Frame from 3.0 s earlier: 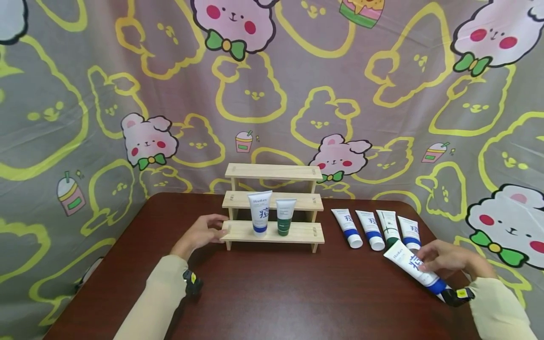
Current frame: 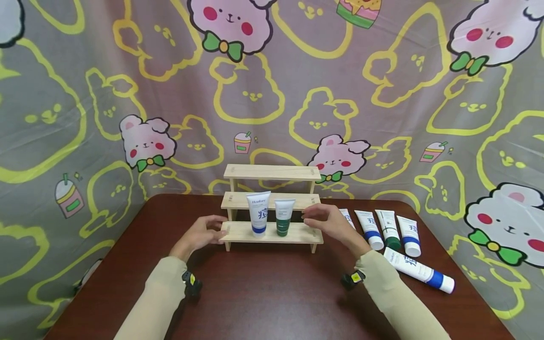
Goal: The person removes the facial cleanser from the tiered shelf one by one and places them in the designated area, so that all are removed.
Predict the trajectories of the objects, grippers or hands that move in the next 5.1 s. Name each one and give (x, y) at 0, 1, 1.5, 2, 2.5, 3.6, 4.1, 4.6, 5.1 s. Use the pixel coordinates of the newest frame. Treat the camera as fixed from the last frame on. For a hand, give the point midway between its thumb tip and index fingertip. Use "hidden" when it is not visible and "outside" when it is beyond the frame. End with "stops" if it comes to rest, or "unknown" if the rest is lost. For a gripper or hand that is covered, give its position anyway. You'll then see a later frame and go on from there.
white and green cleanser tube: (284, 217) (283, 218) (285, 217) (299, 213) (319, 214) (343, 234) (343, 243) (344, 247) (344, 251)
right hand: (303, 217) (284, 218) (286, 218) (299, 213) (320, 215) (344, 236) (345, 244) (345, 248) (343, 251)

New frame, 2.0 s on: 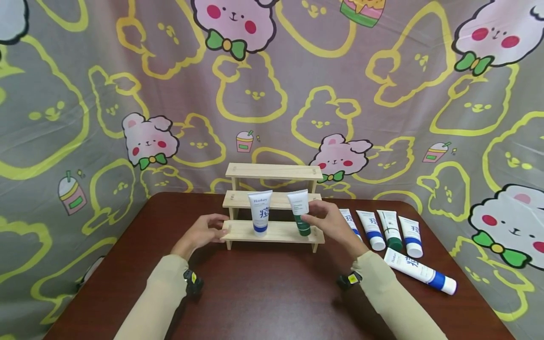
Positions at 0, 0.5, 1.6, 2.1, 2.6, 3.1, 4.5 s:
white and green cleanser tube: (301, 212) (321, 214) (344, 234) (345, 243) (346, 247) stops
right hand: (301, 213) (321, 215) (346, 236) (346, 244) (346, 248) (344, 251) (341, 235)

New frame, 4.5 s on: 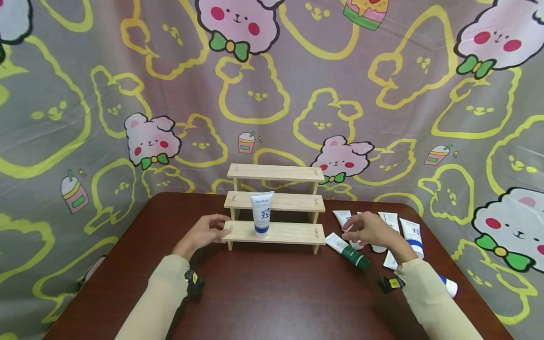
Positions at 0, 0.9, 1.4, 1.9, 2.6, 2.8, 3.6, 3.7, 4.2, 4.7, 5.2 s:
white and blue cleanser tube: (262, 213) (262, 213) (262, 213) (262, 213) (262, 213) (261, 213) (262, 214) (262, 215) (265, 218) (275, 223) (288, 230)
right hand: (342, 236) (310, 227) (291, 224) (278, 216) (267, 217) (266, 217) (263, 217) (263, 217) (267, 221) (277, 226) (292, 233)

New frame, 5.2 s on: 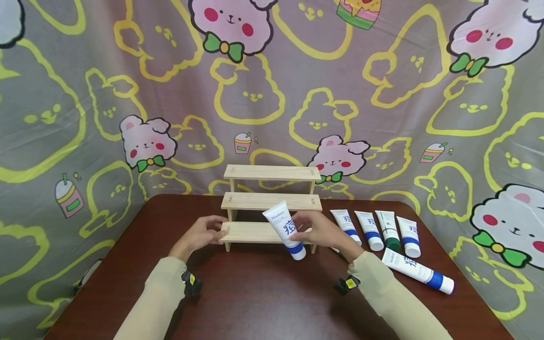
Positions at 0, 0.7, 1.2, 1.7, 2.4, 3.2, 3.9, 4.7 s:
white and blue cleanser tube: (286, 230) (310, 242) (320, 250) (330, 261) (337, 268) (337, 272) stops
right hand: (289, 233) (311, 243) (322, 251) (331, 261) (336, 268) stops

